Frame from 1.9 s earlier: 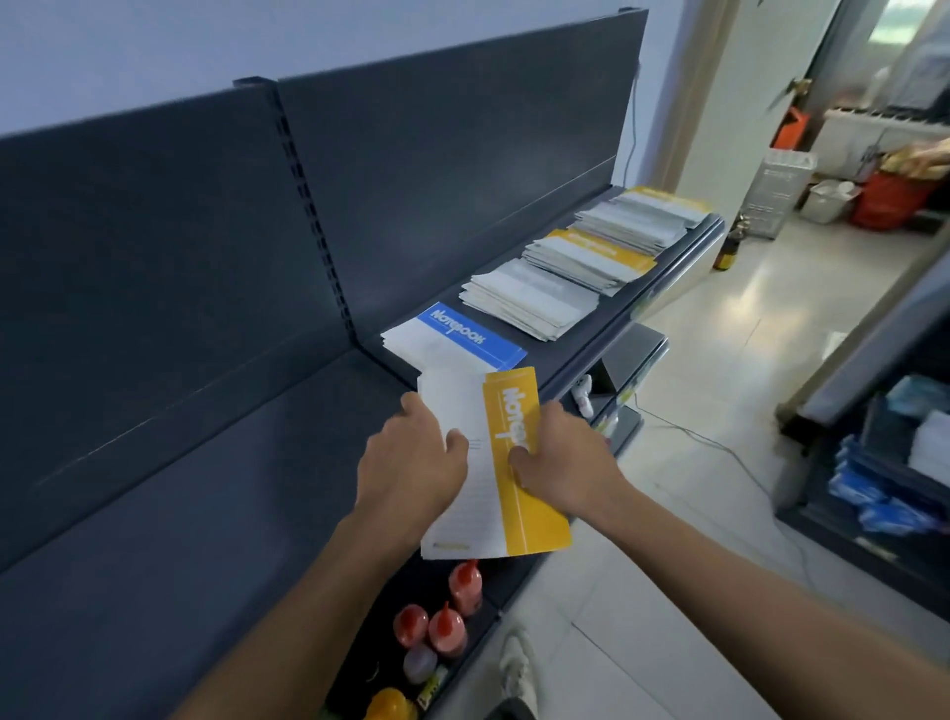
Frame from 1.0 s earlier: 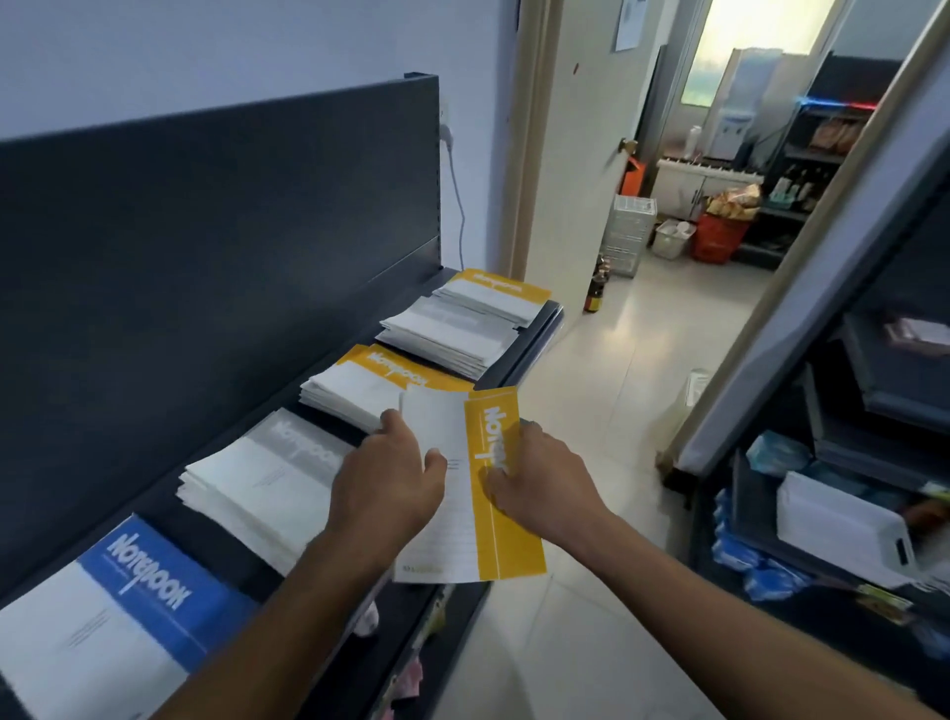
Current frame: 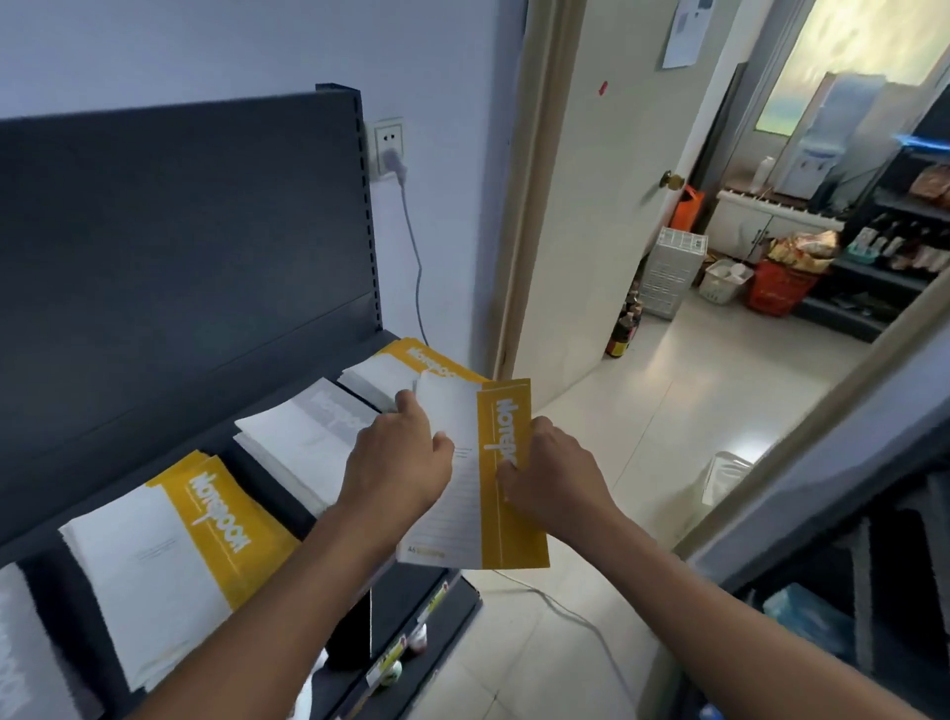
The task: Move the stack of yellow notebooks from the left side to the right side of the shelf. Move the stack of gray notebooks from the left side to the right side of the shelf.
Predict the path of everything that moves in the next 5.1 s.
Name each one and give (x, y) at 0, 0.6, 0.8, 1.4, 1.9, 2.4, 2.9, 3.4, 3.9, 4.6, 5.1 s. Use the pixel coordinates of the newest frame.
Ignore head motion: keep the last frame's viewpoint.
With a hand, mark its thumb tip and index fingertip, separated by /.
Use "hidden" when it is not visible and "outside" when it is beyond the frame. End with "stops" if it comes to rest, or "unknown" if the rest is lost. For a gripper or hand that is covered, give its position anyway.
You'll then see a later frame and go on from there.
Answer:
thin bunch of yellow notebooks: (472, 472) (437, 383) (431, 376) (432, 380) (425, 384) stops
left hand: (435, 420)/(407, 401) (398, 364)/(377, 355) (394, 364)/(374, 354) (402, 371)/(374, 361) (354, 360)/(329, 364) outside unknown
right hand: (507, 454)/(525, 441) (459, 360)/(464, 337) (451, 354)/(450, 335) (442, 360)/(443, 349) (403, 346)/(396, 333) (89, 593)/(56, 576) outside unknown

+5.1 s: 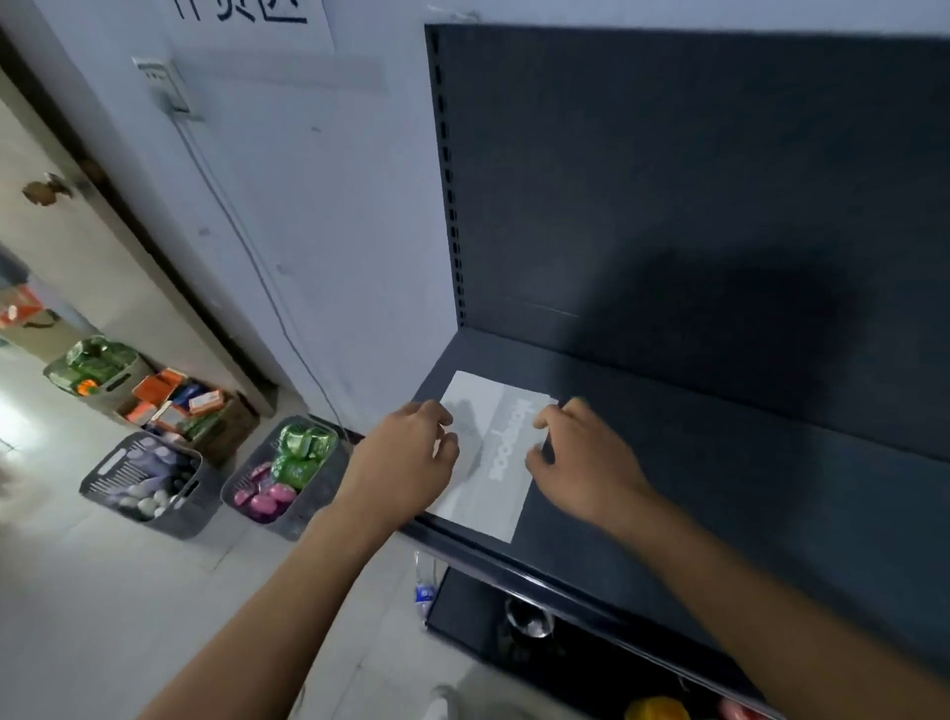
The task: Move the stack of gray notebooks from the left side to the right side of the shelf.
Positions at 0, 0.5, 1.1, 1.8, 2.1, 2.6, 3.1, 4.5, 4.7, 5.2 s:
thin bunch of gray notebooks: (490, 453) (478, 450) (488, 453) (554, 448) (634, 488) outside outside hidden hidden outside
left hand: (448, 427)/(448, 415) (439, 420)/(425, 411) (454, 420)/(446, 412) (517, 411)/(517, 380) (597, 440)/(589, 415) outside outside unknown
right hand: (535, 441)/(535, 420) (521, 451)/(537, 450) (514, 453)/(523, 463) (585, 461)/(625, 459) (682, 508)/(723, 515) outside outside unknown

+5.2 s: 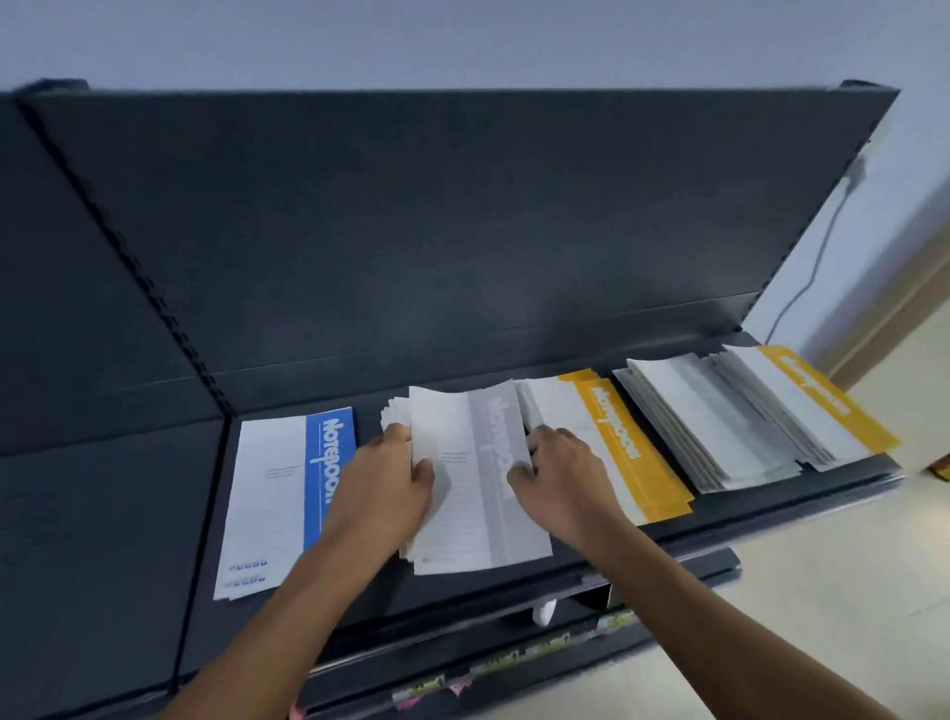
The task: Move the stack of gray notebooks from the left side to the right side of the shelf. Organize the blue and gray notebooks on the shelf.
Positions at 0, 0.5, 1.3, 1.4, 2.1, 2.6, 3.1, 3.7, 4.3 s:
thin bunch of gray notebooks: (472, 478) (460, 470) stops
stack of blue notebooks: (285, 497) (285, 497) (285, 497) (285, 497) (296, 498) (281, 465) (254, 462) (281, 474) (294, 503)
left hand: (424, 451)/(412, 439) (412, 448)/(395, 443) (311, 469)/(297, 460) (280, 476)/(266, 465) (262, 493)/(230, 493) (241, 478)/(227, 468) (221, 474)/(201, 437) (236, 461)/(219, 454) (279, 457)/(242, 438)
right hand: (522, 460)/(533, 463) (495, 446)/(504, 433) (415, 441)/(413, 420) (381, 447)/(381, 426) (304, 492)/(338, 452) (287, 454)/(313, 413) (273, 457)/(304, 419) (316, 459)/(327, 439) (333, 450)/(360, 417)

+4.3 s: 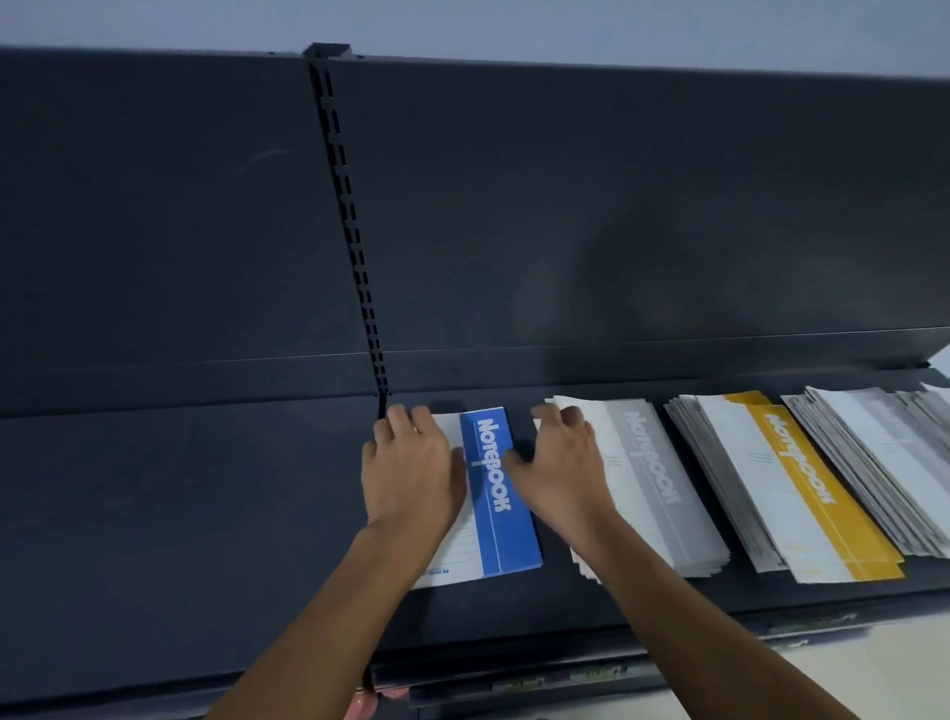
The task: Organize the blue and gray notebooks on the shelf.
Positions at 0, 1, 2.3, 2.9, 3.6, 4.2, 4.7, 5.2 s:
thin bunch of gray notebooks: (641, 482) (642, 483) (701, 447) (662, 450) (642, 482) (625, 479) stops
stack of blue notebooks: (472, 496) (440, 493) stops
stack of gray notebooks: (641, 488) (640, 487) (696, 434) (658, 453) (638, 487) (618, 484) stops
stack of yellow notebooks: (784, 484) (784, 484) (784, 484) (784, 484) (784, 484) (768, 489) (771, 485) (812, 433)
left hand: (458, 446)/(423, 421) (617, 438)/(568, 443) (677, 439)/(649, 335) (654, 440)/(609, 387) (619, 427)/(573, 391) (772, 456)/(716, 408) (771, 442)/(704, 426) (797, 416)/(777, 374)
right hand: (512, 447)/(535, 416) (655, 453)/(658, 445) (697, 444)/(722, 394) (677, 445)/(706, 395) (681, 446)/(697, 408) (790, 461)/(793, 423) (812, 479)/(793, 439) (842, 438)/(847, 387)

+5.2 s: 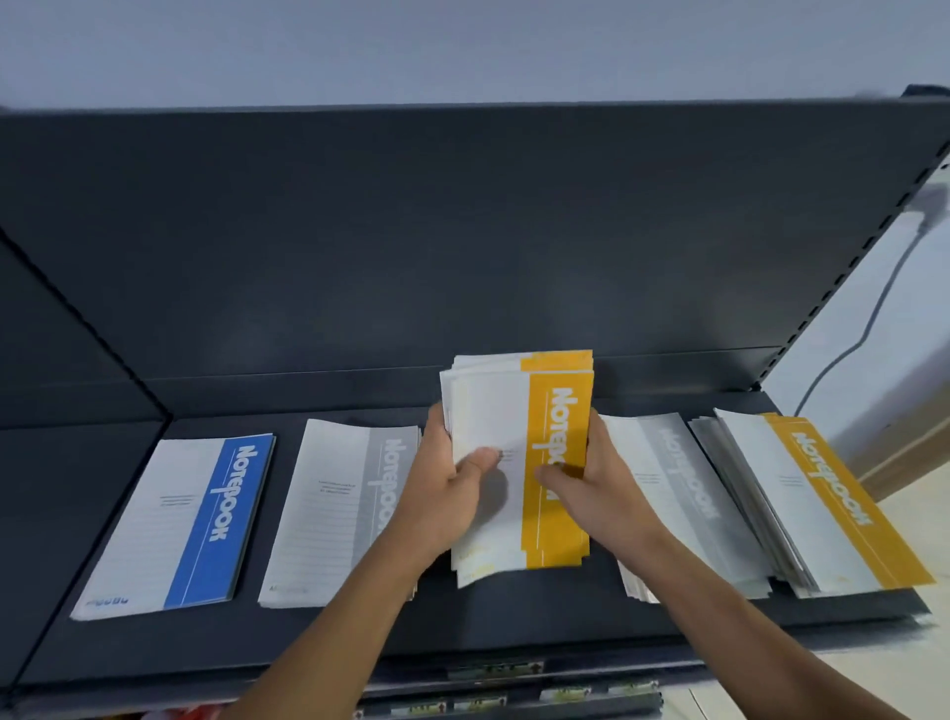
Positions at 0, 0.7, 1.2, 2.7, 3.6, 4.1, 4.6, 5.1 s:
stack of yellow notebooks: (518, 465) (531, 482) (518, 503) (505, 508) stops
stack of gray notebooks: (687, 502) (687, 502) (687, 502) (663, 510) (675, 478) (707, 469) (670, 498) (651, 496)
left hand: (488, 447)/(473, 403) (513, 498)/(490, 442) (491, 482)/(456, 461) (655, 465)/(600, 430) (661, 453)/(639, 410) (714, 452)/(678, 402) (672, 480)/(609, 466) (649, 465)/(584, 459)
right hand: (542, 470)/(554, 417) (545, 506)/(565, 455) (543, 498)/(555, 488) (685, 480)/(694, 459) (702, 469)/(730, 413) (737, 473)/(799, 404) (697, 485)/(719, 439) (665, 475)/(702, 435)

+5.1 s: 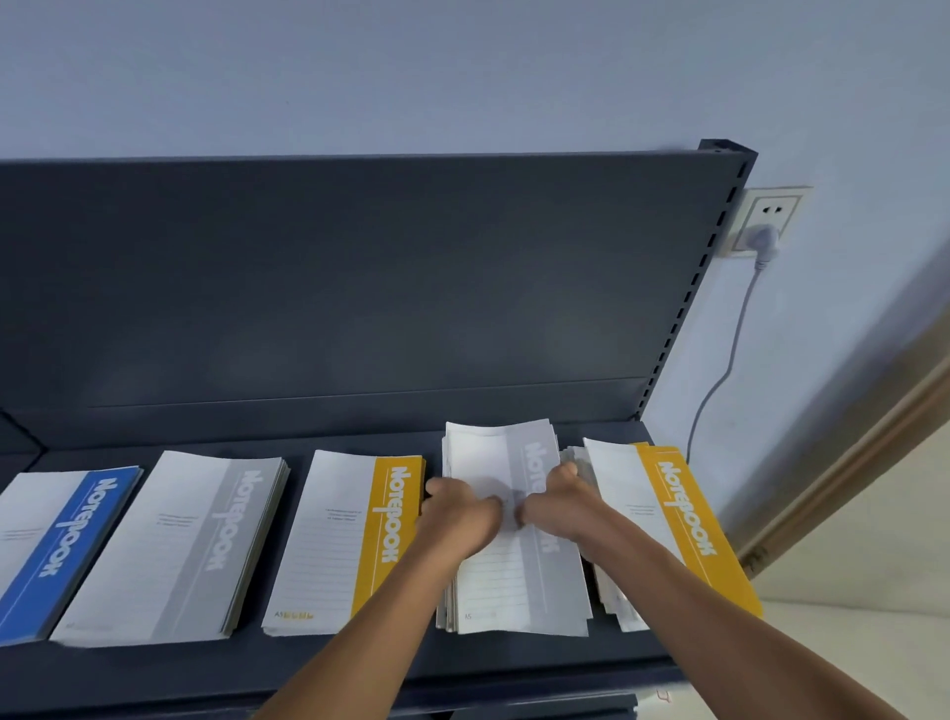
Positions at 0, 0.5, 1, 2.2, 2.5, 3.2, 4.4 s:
thin bunch of yellow notebooks: (668, 520) (668, 520) (668, 520) (668, 520) (668, 520) (671, 542) (698, 499)
stack of gray notebooks: (512, 527) (500, 498) (504, 484) (509, 543) (482, 540) stops
stack of yellow notebooks: (662, 524) (662, 524) (662, 524) (662, 524) (662, 524) (666, 547) (696, 485)
left hand: (496, 495)/(441, 490) (485, 478)/(457, 455) (484, 470)/(457, 417) (471, 514)/(447, 462) (572, 486)/(545, 429) (640, 496)/(586, 483) (679, 508)/(652, 456)
right hand: (514, 505)/(564, 464) (514, 494)/(550, 457) (516, 486)/(553, 432) (520, 516)/(549, 469) (599, 485)/(617, 447) (687, 513)/(688, 505) (699, 511)/(738, 471)

